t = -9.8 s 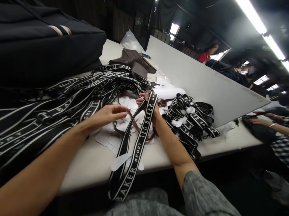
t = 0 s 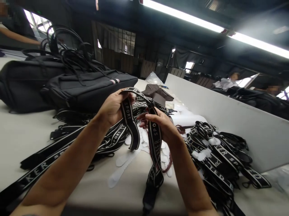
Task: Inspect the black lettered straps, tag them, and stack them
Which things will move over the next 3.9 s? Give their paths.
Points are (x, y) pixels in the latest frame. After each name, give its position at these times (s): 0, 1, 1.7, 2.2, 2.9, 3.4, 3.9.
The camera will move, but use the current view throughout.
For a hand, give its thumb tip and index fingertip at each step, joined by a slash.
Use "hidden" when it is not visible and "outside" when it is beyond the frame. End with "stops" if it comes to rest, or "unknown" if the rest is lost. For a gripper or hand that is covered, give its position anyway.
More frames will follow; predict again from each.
black lettered strap: (141, 105) (159, 92) (148, 91) (147, 96) (141, 96) (142, 112) (133, 115)
left hand: (130, 92)/(131, 91) (157, 117)/(157, 107) (155, 118)/(155, 110) (149, 106)/(156, 107) (151, 107)/(150, 107) (135, 93)/(132, 92) (133, 98)/(134, 93)
right hand: (147, 114)/(146, 111) (196, 33)/(172, 37) (145, 28)/(170, 5) (149, 35)/(156, 39) (163, 16)/(152, 39) (155, 127)/(157, 134) (140, 129)/(143, 120)

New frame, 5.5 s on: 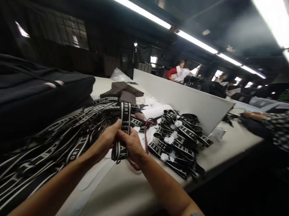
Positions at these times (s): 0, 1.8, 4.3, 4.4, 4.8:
black lettered strap: (123, 131) (89, 138) hidden hidden (112, 149)
white plastic tag: hidden (137, 125) (131, 123) (148, 120) (131, 126)
left hand: (118, 121)/(125, 127) (89, 121)/(92, 130) unknown
right hand: (112, 130)/(114, 131) (144, 122)/(147, 124) (137, 116)/(135, 118) (142, 115)/(143, 118) (116, 137)/(122, 143)

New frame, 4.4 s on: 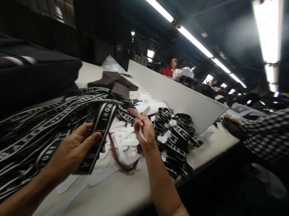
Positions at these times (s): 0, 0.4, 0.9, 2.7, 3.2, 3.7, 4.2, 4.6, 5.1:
black lettered strap: hidden (85, 154) (61, 164) (106, 128) (88, 137) (82, 150) (94, 153) (87, 157) (91, 157)
white plastic tag: (144, 119) (124, 124) (86, 135) (98, 123) (86, 127) (94, 133) (99, 132) (99, 135) (99, 137)
right hand: (138, 113)/(138, 115) (105, 137)/(112, 143) (99, 147)/(108, 145) (108, 128)/(108, 129) (96, 137)/(98, 135) (99, 136)/(98, 138) (101, 136)/(104, 137) (98, 138)/(103, 139) (95, 139)/(103, 141)

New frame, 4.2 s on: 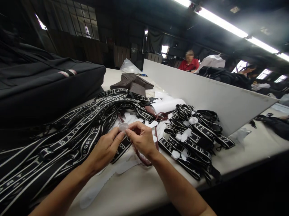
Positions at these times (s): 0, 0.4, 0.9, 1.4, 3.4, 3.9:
black lettered strap: (122, 144) (117, 147) (120, 147) (123, 146) (205, 112) (189, 109)
left hand: (125, 132)/(125, 133) (124, 129)/(124, 130) (120, 133)/(123, 132) (123, 131)/(120, 132) (113, 126)/(113, 125) (109, 123)/(110, 126)
right hand: (125, 130)/(128, 132) (123, 132)/(127, 134) (121, 133)/(126, 135) (124, 131)/(128, 134) (204, 105)/(203, 104) (137, 113)/(139, 109)

